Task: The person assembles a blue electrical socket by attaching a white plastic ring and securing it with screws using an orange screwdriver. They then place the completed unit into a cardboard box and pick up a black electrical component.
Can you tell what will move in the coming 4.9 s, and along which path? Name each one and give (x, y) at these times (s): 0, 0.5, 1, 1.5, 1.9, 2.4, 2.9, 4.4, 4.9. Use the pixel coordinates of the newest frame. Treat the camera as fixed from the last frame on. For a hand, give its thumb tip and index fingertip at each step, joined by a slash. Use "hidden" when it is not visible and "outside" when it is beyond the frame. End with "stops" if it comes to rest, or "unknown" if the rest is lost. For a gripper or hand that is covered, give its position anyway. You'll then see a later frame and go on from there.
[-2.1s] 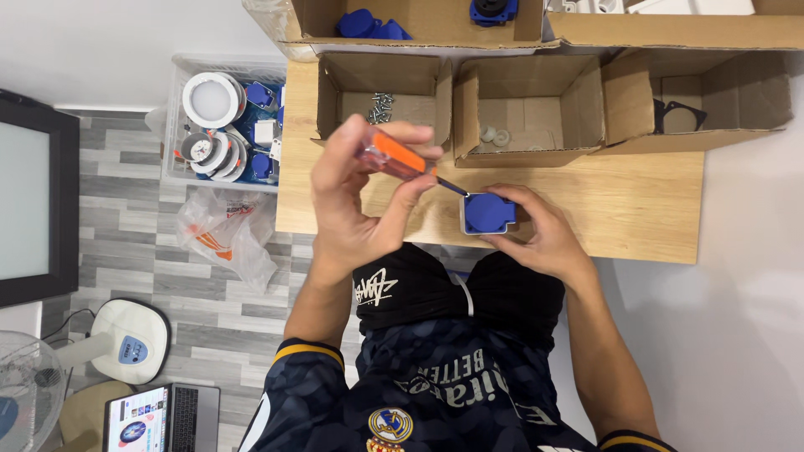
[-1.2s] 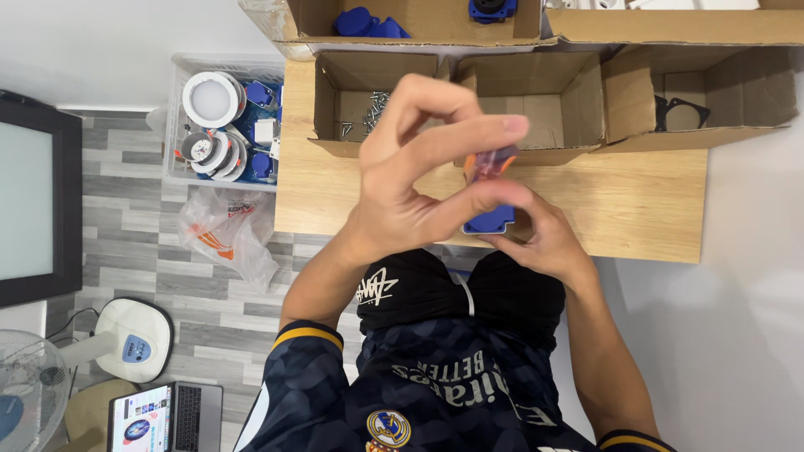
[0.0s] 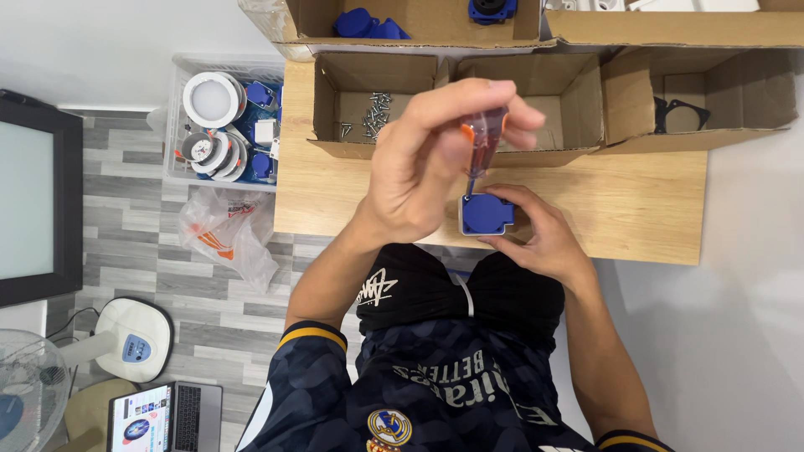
orange-handled screwdriver: (481, 143) (482, 139) (489, 146) (493, 152) (493, 162) (484, 147) (499, 148) (505, 157) (494, 156)
left hand: (452, 139)/(503, 92) (489, 173)/(468, 83) (529, 199)/(483, 102) (490, 162)/(493, 117) (515, 205)/(495, 122) (458, 158)/(487, 106) (526, 173)/(506, 104) (506, 174)/(502, 121) (529, 193)/(493, 120)

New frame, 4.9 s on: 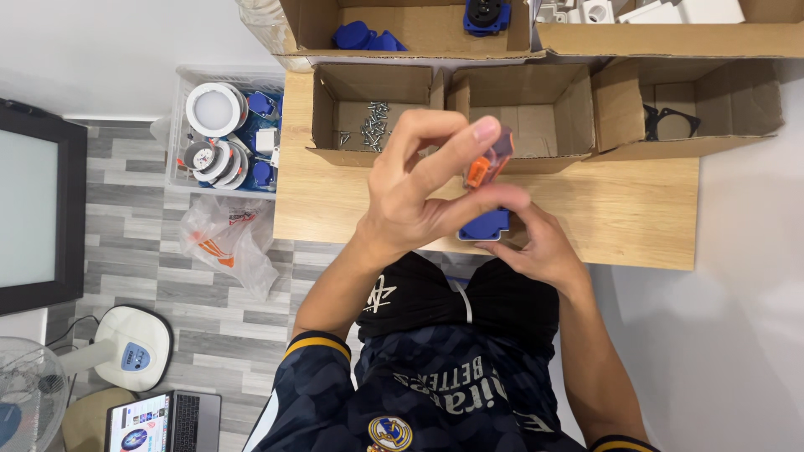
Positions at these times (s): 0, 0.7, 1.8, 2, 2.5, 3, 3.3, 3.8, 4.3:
orange-handled screwdriver: (487, 161) (487, 161) (496, 153) (491, 147) (499, 145) (498, 148) (498, 138) (500, 159) (496, 157)
left hand: (523, 197)/(485, 127) (512, 219)/(483, 134) (520, 178)/(496, 120) (489, 162)/(492, 109) (521, 175)/(503, 104) (518, 176)/(502, 111) (517, 153)/(496, 101) (533, 184)/(505, 121) (480, 173)/(494, 127)

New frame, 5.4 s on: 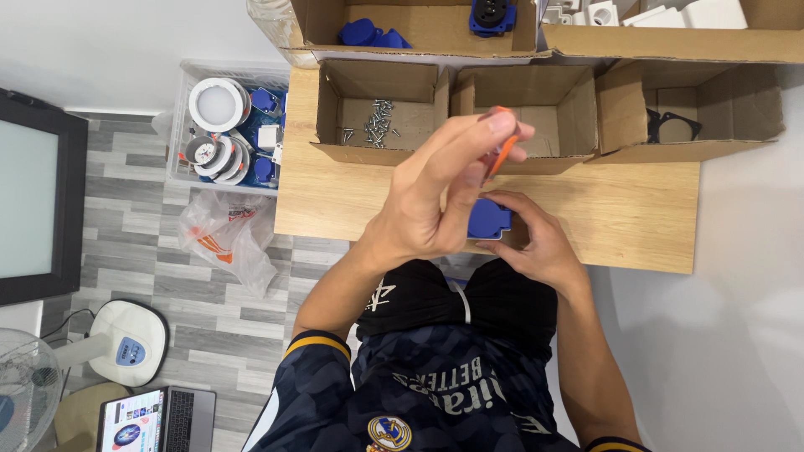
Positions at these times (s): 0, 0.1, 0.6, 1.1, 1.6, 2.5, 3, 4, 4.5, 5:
left hand: (472, 165)/(502, 127) (514, 190)/(499, 120) (479, 168)/(488, 115) (525, 174)/(493, 102) (495, 175)/(472, 98) (483, 173)/(485, 129) (516, 170)/(505, 137) (523, 186)/(496, 108) (505, 169)/(520, 105) (478, 154)/(526, 155)

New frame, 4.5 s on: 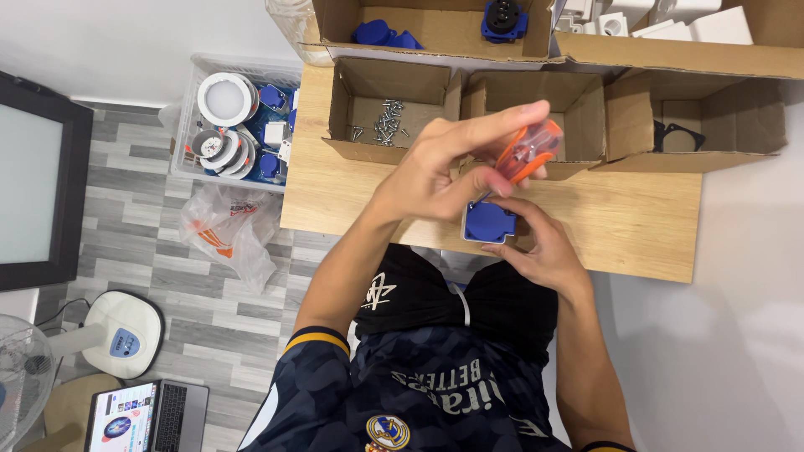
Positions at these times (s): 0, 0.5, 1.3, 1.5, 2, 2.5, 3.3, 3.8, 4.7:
orange-handled screwdriver: (524, 154) (518, 146) (517, 159) (478, 156) (493, 151) (479, 147) (519, 143) (494, 150) (310, 106)
left hand: (516, 171)/(534, 109) (489, 156)/(535, 159) (484, 175)/(535, 153) (449, 169)/(506, 139) (458, 171)/(509, 149) (450, 158)/(499, 131) (489, 164)/(523, 124) (476, 183)/(506, 151) (355, 160)/(291, 97)

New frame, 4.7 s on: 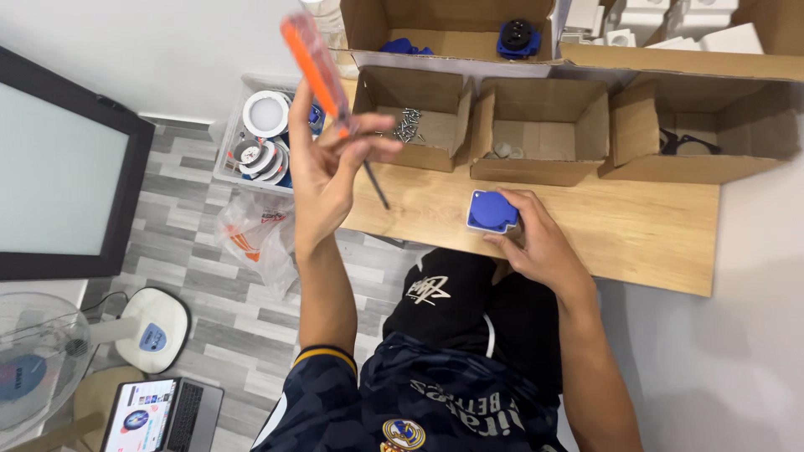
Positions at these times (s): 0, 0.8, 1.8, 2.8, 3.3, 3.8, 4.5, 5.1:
orange-handled screwdriver: (327, 88) (350, 160) (272, 136) (305, 122) (302, 224) (397, 267) (411, 259) (413, 255)
blue socket with white base: (492, 211) (492, 224) (490, 237) (489, 215) stops
small metal screw: hidden hidden hidden (437, 108) (481, 200) (527, 277) (546, 290) (546, 290)
left hand: (364, 138)/(312, 79) (338, 174)/(376, 172) (267, 153)/(234, 110) (303, 126)/(267, 103) (279, 242)/(254, 211) (382, 274)/(368, 253) (388, 258)/(381, 242) (392, 255)/(388, 239)
right hand: (488, 236)/(498, 192) (484, 236)/(494, 192) (488, 236)/(492, 195) (483, 241)/(494, 193) (493, 241)/(513, 208) (520, 277)/(526, 263) (547, 288)/(552, 283) (549, 293)/(553, 290)

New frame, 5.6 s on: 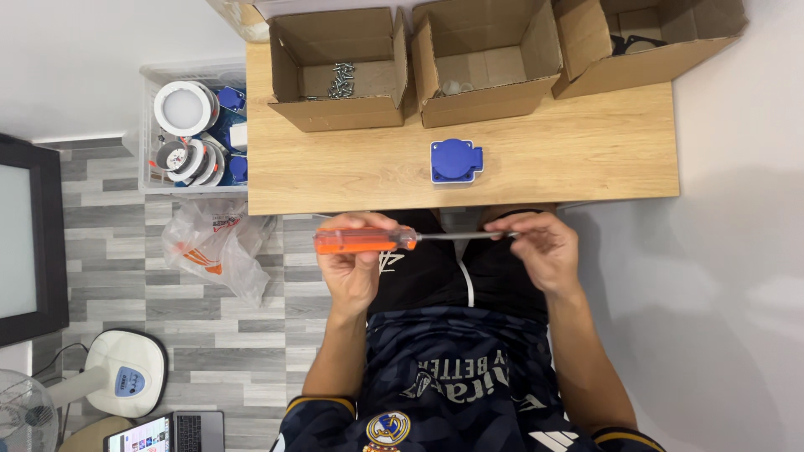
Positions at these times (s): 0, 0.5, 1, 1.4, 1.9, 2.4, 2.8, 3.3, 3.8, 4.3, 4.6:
orange-handled screwdriver: (383, 239) (509, 280) (654, 196) (614, 119) (560, 107) (547, 96) (551, 98) (543, 117) (541, 93) (540, 114) (541, 85)
small metal screw: (514, 235) (498, 244) (474, 257) (480, 205) (469, 200) (470, 193) (470, 193) (469, 200) (471, 186) (470, 200) (472, 187)
left hand: (368, 252)/(356, 223) (494, 275)/(524, 252) (473, 198)/(475, 153) (481, 190)/(479, 149) (481, 197)/(474, 150) (464, 208)/(477, 157) (472, 212)/(476, 162) stops
right hand: (513, 243)/(514, 229) (515, 289)/(503, 260) (682, 210)/(761, 134) (614, 109)/(681, 30) (560, 92)/(595, 22) (504, 117)/(568, 45) (477, 79)/(545, 20) (539, 135)/(535, 42) (474, 77)/(566, 31) (526, 142)/(506, 41) (475, 91)/(570, 55)

